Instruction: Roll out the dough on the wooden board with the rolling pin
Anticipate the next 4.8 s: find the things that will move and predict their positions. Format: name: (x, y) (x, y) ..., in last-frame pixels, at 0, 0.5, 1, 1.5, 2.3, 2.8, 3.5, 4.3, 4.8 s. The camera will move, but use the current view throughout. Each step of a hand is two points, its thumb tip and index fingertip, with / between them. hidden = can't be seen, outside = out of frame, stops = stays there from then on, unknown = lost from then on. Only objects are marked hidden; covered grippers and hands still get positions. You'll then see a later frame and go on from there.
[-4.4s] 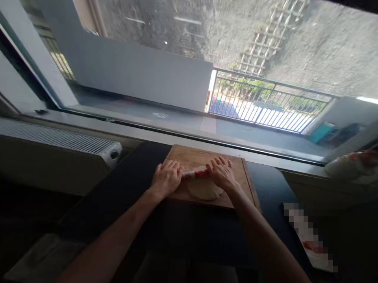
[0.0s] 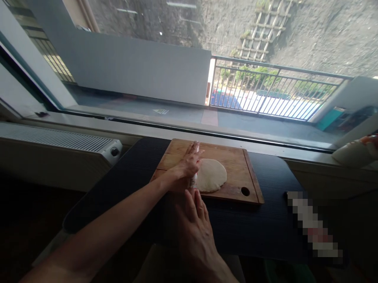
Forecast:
wooden rolling pin with red label: (193, 175) (196, 176) (207, 178) (199, 178) (197, 178) (207, 177) (216, 170) stops
left hand: (202, 159)/(205, 151) (206, 161)/(210, 158) (226, 167)/(229, 162) (212, 173)/(217, 166) (208, 175)/(213, 163) (227, 170)/(226, 163) (237, 168)/(235, 162) (238, 167)/(235, 163) (237, 165)/(234, 159)
right hand: (181, 224)/(177, 206) (174, 226)/(169, 222) (207, 235)/(196, 223) (185, 242)/(183, 223) (196, 242)/(190, 218) (209, 231)/(200, 211) (236, 219)/(226, 204) (235, 219)/(228, 201) (240, 212)/(236, 193)

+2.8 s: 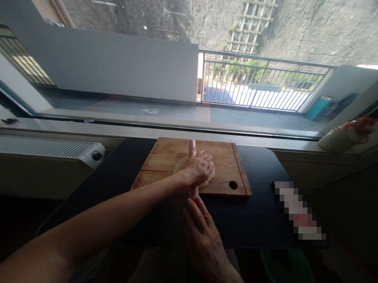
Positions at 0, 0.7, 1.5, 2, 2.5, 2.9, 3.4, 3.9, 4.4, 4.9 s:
wooden rolling pin with red label: (193, 175) (203, 166) (202, 166) (202, 166) (198, 167) (200, 163) (192, 160) (190, 168) (191, 176) (190, 169)
left hand: (214, 166)/(214, 159) (224, 163)/(223, 157) (225, 162)/(223, 158) (224, 160)/(222, 154) (215, 161)/(213, 159) (216, 149)/(214, 150) (200, 146)/(196, 150) (197, 153)/(195, 155) (177, 183)/(184, 170) (178, 182)/(182, 170)
right hand: (195, 229)/(185, 210) (223, 214)/(212, 200) (222, 215)/(214, 197) (226, 207)/(221, 188) (217, 212)/(213, 193) (222, 183)/(220, 172) (215, 155)/(217, 154) (213, 154)/(214, 153) (218, 170)/(221, 159) (197, 143)/(198, 141)

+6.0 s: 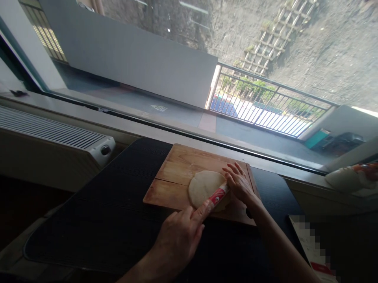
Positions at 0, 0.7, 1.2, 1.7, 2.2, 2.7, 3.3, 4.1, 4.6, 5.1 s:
wooden rolling pin with red label: (215, 199) (216, 199) (212, 197) (214, 200) (226, 198) (228, 201) (227, 196) (222, 193) (227, 193) (226, 191)
left hand: (199, 225)/(210, 203) (200, 234)/(214, 210) (212, 250)/(221, 227) (201, 257)/(220, 233) (217, 263)/(223, 228) (240, 253)/(239, 235) (189, 179)/(195, 172) (212, 181)/(213, 172) (220, 176)/(219, 171) (227, 168)/(224, 162)
right hand: (228, 174)/(224, 169) (226, 166)/(232, 161) (202, 159)/(207, 150) (203, 159)/(209, 152) (221, 161)/(226, 157) (215, 161)/(218, 155) (222, 184)/(224, 171) (243, 231)/(241, 209) (248, 235)/(243, 210) (249, 226)/(245, 204)

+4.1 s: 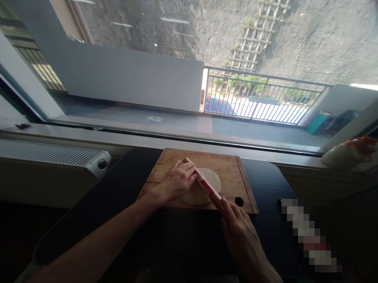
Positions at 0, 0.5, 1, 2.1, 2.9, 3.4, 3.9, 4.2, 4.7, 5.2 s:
wooden rolling pin with red label: (206, 186) (211, 186) (212, 184) (209, 187) (208, 186) (207, 186) (197, 194) (206, 184) (197, 195) (206, 187)
left hand: (195, 176)/(198, 168) (205, 171)/(206, 166) (213, 162)/(211, 158) (209, 166)/(210, 163) (207, 166)/(205, 163) (207, 164)/(205, 159) (183, 188)/(187, 174) (206, 165)/(204, 159) (186, 190)/(188, 176) (207, 167)/(206, 164)
right hand: (228, 218)/(223, 197) (233, 221)/(225, 198) (232, 212)/(226, 192) (232, 218)/(224, 197) (233, 217)/(226, 197) (229, 212)/(226, 195) (228, 223)/(221, 204) (229, 207)/(226, 193) (231, 222)/(223, 205) (231, 214)/(225, 197)

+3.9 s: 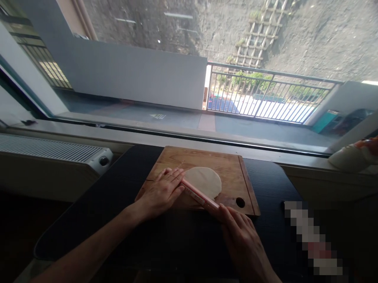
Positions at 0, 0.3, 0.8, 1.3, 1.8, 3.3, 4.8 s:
wooden rolling pin with red label: (197, 193) (206, 183) (197, 195) (206, 186) (203, 184) (201, 171) (200, 170)
left hand: (183, 187)/(187, 172) (207, 164)/(205, 158) (185, 189)/(188, 175) (208, 166)/(207, 163) (196, 170)/(196, 162) (193, 164)/(192, 155) (193, 156)/(191, 151)
right hand: (228, 224)/(221, 204) (230, 208)/(226, 193) (231, 224)/(223, 205) (231, 216)/(226, 197) (232, 190)/(227, 183) (214, 165)/(219, 160) (213, 159)/(216, 154)

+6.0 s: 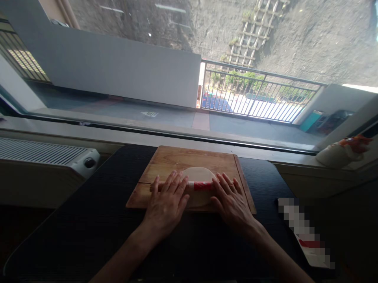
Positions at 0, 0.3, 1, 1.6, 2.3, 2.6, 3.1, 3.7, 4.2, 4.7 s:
wooden rolling pin with red label: (193, 186) (193, 178) (194, 180) (196, 190) (197, 190) (200, 171) (197, 180) (197, 182) (200, 172) (202, 165)
left hand: (187, 196)/(190, 178) (192, 178)/(189, 163) (191, 184)/(190, 169) (187, 215)/(189, 191) (180, 213)/(182, 188) (193, 166)/(189, 157) (182, 193)/(180, 174) (175, 199)/(175, 179) (190, 174)/(189, 167) (195, 163)/(194, 158)
right hand: (213, 198)/(213, 180) (209, 177)/(213, 165) (208, 183)/(212, 169) (215, 216)/(216, 191) (216, 218)/(218, 192) (213, 165)/(218, 159) (218, 201)/(223, 181) (219, 214)/(220, 190) (216, 183)/(216, 170) (215, 164)/(215, 162)

